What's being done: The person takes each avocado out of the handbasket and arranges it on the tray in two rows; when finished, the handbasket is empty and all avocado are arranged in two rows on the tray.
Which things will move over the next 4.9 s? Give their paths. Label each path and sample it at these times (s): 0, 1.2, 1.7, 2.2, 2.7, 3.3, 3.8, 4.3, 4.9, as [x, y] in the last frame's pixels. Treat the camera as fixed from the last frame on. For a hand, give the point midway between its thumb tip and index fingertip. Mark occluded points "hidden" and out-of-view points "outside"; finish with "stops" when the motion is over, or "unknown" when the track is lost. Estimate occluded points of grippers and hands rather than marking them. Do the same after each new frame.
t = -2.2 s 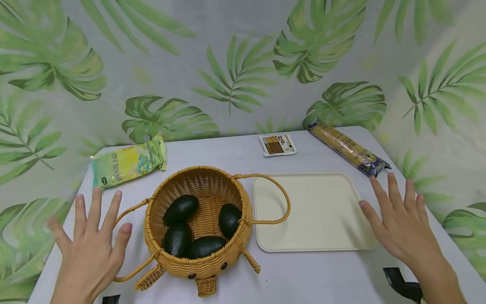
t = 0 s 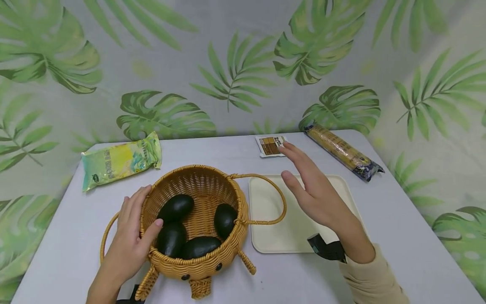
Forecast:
right hand: [284, 160] [247, 160] [223, 161] [202, 151] [182, 152] [174, 163] [167, 180] [163, 193] [164, 207]

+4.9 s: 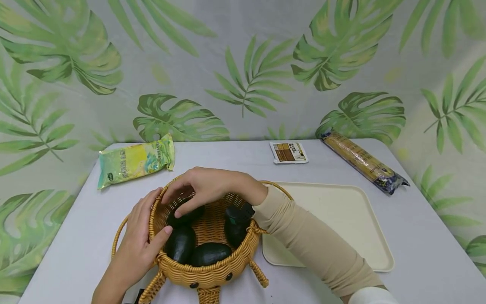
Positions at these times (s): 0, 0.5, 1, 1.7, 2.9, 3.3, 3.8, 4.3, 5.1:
dark green avocado: [185, 214] [185, 214] [184, 211] [191, 211] [199, 215] [200, 216] [201, 216] [201, 217] [190, 213]
right hand: [173, 209] [179, 209] [185, 209] [190, 211] [196, 214] [199, 215] [199, 215] [199, 219] [189, 212]

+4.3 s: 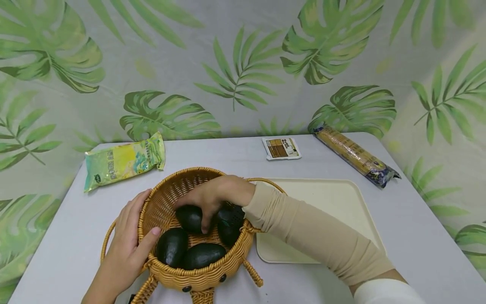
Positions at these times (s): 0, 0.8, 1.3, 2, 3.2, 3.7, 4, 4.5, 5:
dark green avocado: [192, 218] [180, 214] [180, 210] [184, 212] [200, 217] [208, 217] [209, 218] [221, 213] [243, 199]
left hand: [159, 205] [160, 206] [160, 205] [160, 205] [169, 215] [158, 222] stops
right hand: [191, 219] [180, 213] [178, 210] [180, 211] [199, 213] [207, 214] [208, 215] [222, 210] [247, 197]

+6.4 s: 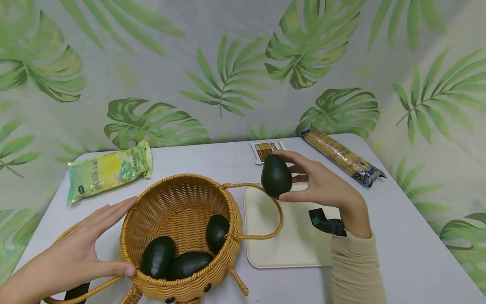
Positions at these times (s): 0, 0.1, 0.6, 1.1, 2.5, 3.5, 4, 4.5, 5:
dark green avocado: [276, 177] [278, 176] [283, 178] [285, 187] [281, 193] [274, 198] [280, 197] [289, 192] [289, 193]
right hand: [279, 175] [281, 174] [285, 176] [285, 183] [291, 189] [288, 181] [277, 187] [284, 184] [287, 185]

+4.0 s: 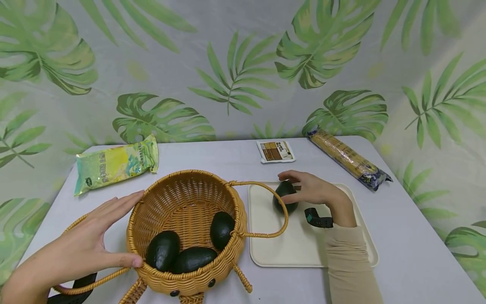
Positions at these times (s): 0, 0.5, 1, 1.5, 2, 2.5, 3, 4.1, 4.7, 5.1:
dark green avocado: [286, 197] [295, 192] stops
right hand: [282, 187] [290, 184] [292, 185] [291, 184] [294, 181] [290, 164] [275, 154] [201, 167] [168, 177] [155, 185]

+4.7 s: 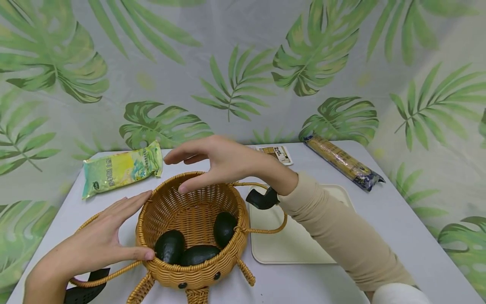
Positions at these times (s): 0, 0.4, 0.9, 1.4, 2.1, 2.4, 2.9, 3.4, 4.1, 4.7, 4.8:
right hand: [178, 175] [166, 182] [161, 190] [162, 198] [162, 210] [161, 219] [166, 231] [172, 238] [173, 239] [172, 244] [173, 244]

